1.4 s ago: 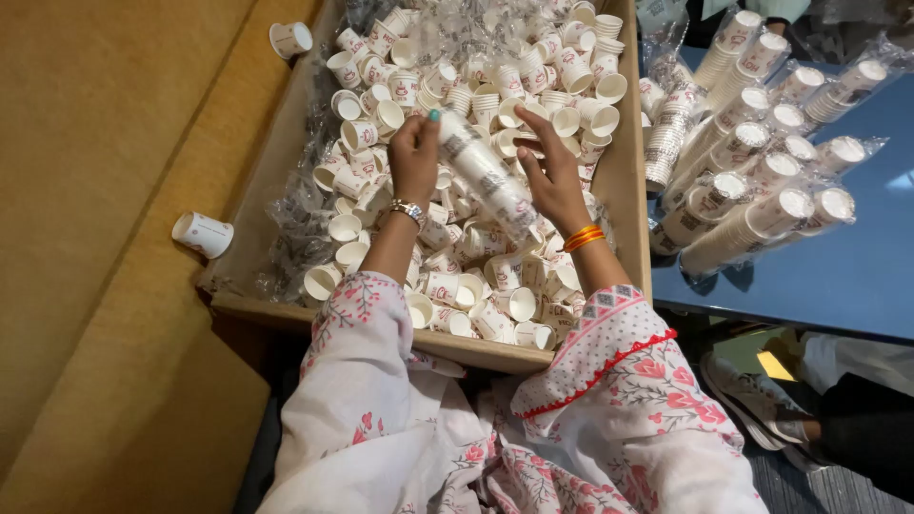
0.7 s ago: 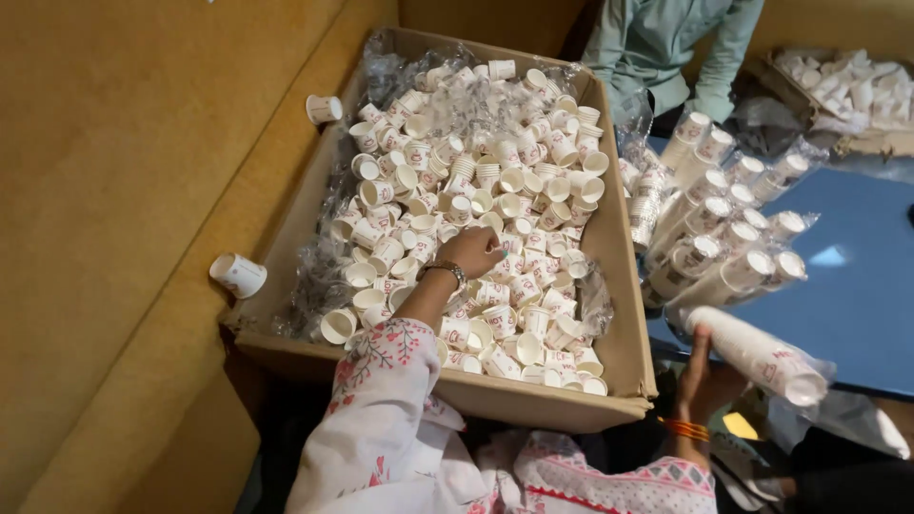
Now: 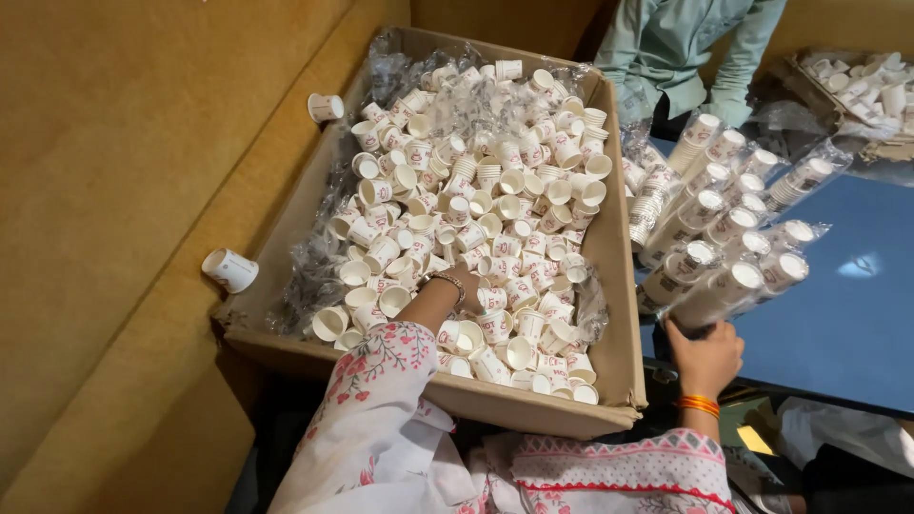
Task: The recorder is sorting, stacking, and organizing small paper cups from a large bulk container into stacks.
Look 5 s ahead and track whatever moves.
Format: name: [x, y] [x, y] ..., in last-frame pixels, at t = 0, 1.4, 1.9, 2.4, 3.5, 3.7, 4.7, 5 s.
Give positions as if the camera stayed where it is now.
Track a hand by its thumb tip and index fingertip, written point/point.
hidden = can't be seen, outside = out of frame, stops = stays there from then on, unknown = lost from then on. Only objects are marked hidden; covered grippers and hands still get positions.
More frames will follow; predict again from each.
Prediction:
tall stack of white printed paper cups: hidden [475, 258] [472, 235] [480, 224] [482, 255] [478, 248] [490, 253] [494, 245]
left hand: [477, 315]/[471, 291] [479, 285]/[472, 253] [473, 250]/[469, 234] [490, 246]/[474, 216] [488, 275]/[474, 250] [484, 267]/[471, 238] [505, 274]/[508, 256] [507, 290]/[502, 284]
right hand: [666, 320]/[709, 321] [475, 268]/[482, 249] [484, 214]/[489, 195] [471, 220]/[482, 209] [529, 260]/[532, 250] [511, 241]/[511, 232] [510, 219]/[506, 220] [497, 222]/[490, 227]

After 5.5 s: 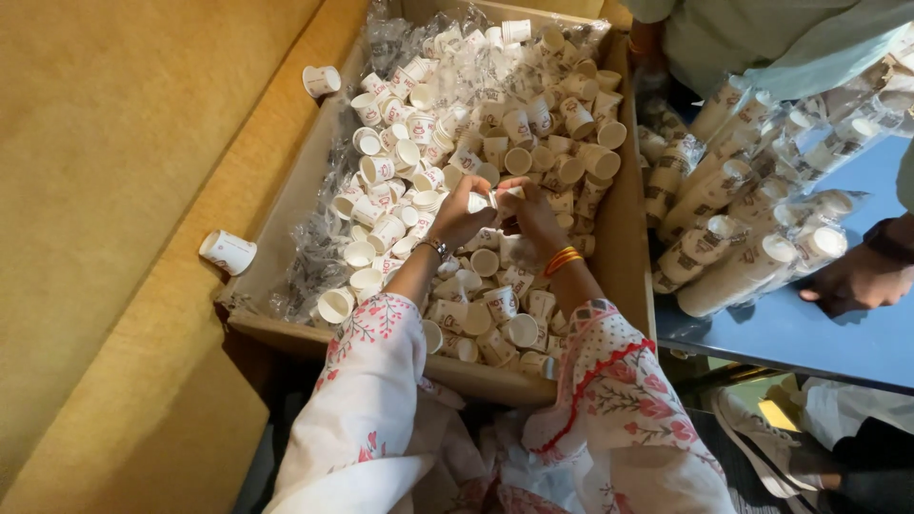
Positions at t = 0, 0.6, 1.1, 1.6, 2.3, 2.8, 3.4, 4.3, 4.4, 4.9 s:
tall stack of white printed paper cups: [483, 201] [501, 217] [493, 255] [485, 272] [495, 240] [491, 220] [489, 225] [496, 226] [488, 212] [466, 184]
left hand: [491, 211]/[481, 193] [513, 235]/[506, 199] [498, 268]/[486, 250] [489, 284]/[477, 266] [503, 252]/[492, 228] [500, 229]/[481, 214] [494, 244]/[480, 216] [505, 244]/[497, 203] [497, 230]/[486, 200] [478, 195]/[463, 179]
right hand: [502, 194]/[501, 190] [514, 195]/[504, 200] [517, 259]/[519, 227] [553, 255]/[555, 234] [504, 234]/[501, 229] [556, 263]/[565, 232] [564, 272]/[561, 253] [507, 248]/[493, 216] [510, 237]/[507, 203] [519, 212]/[520, 199]

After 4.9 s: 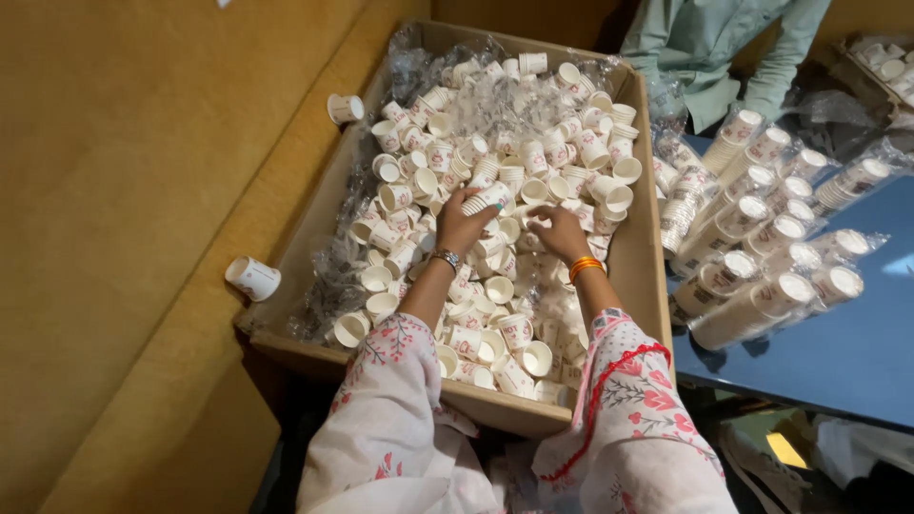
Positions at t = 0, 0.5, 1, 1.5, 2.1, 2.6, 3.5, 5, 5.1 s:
tall stack of white printed paper cups: [486, 198] [492, 190] [503, 190] [510, 232] [511, 186] [513, 213] [477, 211] [493, 194] [494, 196]
left hand: [497, 209]/[483, 194] [504, 199]/[485, 183] [507, 203]/[500, 189] [488, 238]/[501, 211] [505, 227]/[495, 184] [471, 251]/[451, 222] [481, 201]/[446, 176] unknown
right hand: [533, 227]/[535, 215] [516, 218]/[512, 209] [539, 184]/[545, 172] [521, 261]/[515, 208] [554, 186]/[524, 182] [500, 238]/[504, 212] [485, 254]/[498, 227] [494, 217]/[493, 198] [495, 218]/[495, 200]

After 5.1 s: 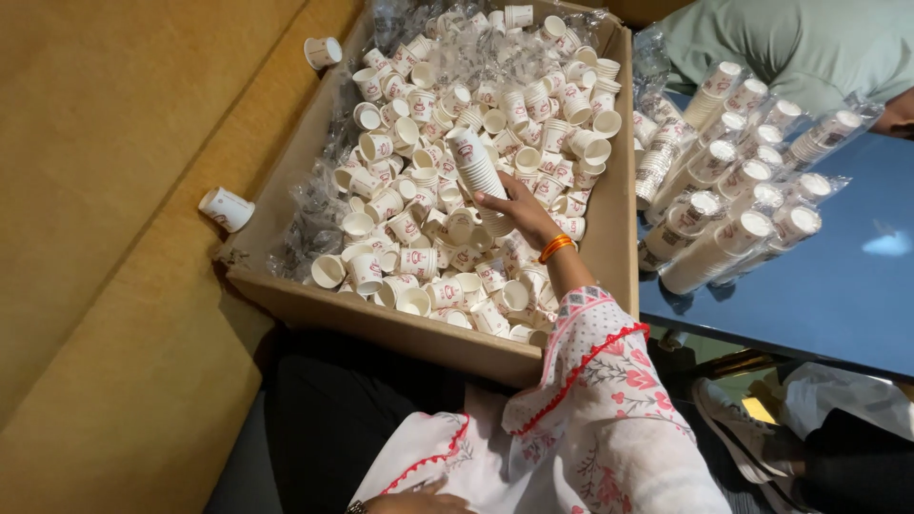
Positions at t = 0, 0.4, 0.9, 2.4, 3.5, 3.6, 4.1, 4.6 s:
tall stack of white printed paper cups: [478, 171] [491, 168] [493, 171] [476, 173] [478, 174] [481, 175] [487, 168] [491, 185]
clear plastic cup sleeve: hidden hidden hidden [445, 114] [454, 125] [458, 126] [465, 139] [470, 137]
left hand: outside [517, 490]/[542, 449] unknown
right hand: [478, 195]/[479, 175] [489, 193]/[490, 176] [489, 193]/[491, 176] [480, 204]/[491, 174] [479, 205]/[497, 184] [480, 206]/[499, 187] [491, 199]/[503, 182] [499, 174]/[499, 157]

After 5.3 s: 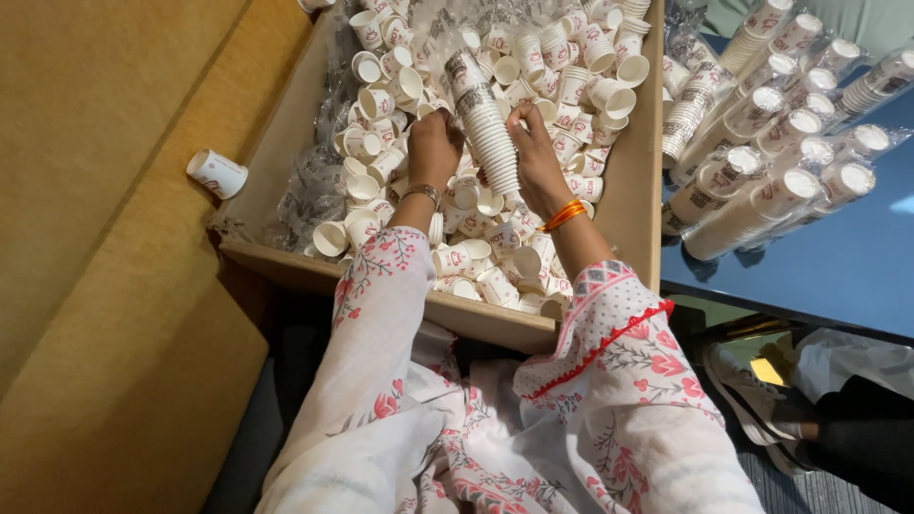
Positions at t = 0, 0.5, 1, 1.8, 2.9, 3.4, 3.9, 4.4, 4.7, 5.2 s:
tall stack of white printed paper cups: [484, 126] [487, 114] [498, 116] [518, 122] [494, 158] [513, 196] [502, 181] [778, 267] [752, 226] [746, 197]
clear plastic cup sleeve: [471, 93] [475, 94] [491, 105] [509, 114] [494, 160] [513, 199] [501, 184] [782, 271] [752, 226] [746, 197]
left hand: [454, 127]/[451, 122] [459, 117]/[454, 107] [471, 134]/[468, 115] [484, 124]/[492, 112] [473, 87]/[471, 82] [503, 126]/[495, 103] [496, 112]/[500, 131] [517, 153]/[510, 151] [511, 180]/[507, 179] [514, 190]/[512, 185]
right hand: [512, 121]/[510, 123] [510, 128]/[507, 110] [507, 131]/[515, 105] [566, 98]/[531, 105] [496, 138]/[496, 89] [499, 153]/[504, 96] [512, 145]/[504, 97] [688, 229]/[749, 221] [688, 239]/[728, 253] [694, 230]/[751, 225]

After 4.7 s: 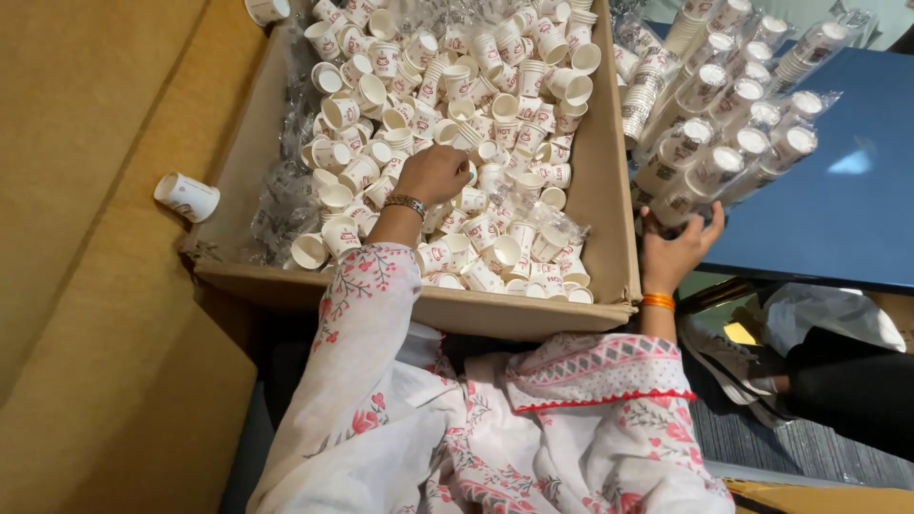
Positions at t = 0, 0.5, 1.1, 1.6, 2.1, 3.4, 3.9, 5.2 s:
tall stack of white printed paper cups: [695, 187] [684, 161] stops
clear plastic cup sleeve: [695, 187] [684, 161] stops
short stack of white printed paper cups: [457, 136] [457, 136] [457, 136] [457, 136] [457, 136] [451, 140] [440, 127] [396, 90]
left hand: [464, 171]/[460, 170] [469, 181]/[467, 176] [507, 149]/[503, 140] [399, 153]/[377, 126] [412, 166]/[411, 149] [445, 110]/[444, 118] [454, 117]/[426, 87] [412, 115]/[392, 62]
right hand: [643, 207]/[681, 214] [646, 198]/[698, 186] [407, 212]/[431, 212] [489, 156]/[492, 133] [472, 197]/[472, 167] [436, 160]/[443, 106] [474, 98]/[449, 91] [452, 116]/[445, 120]

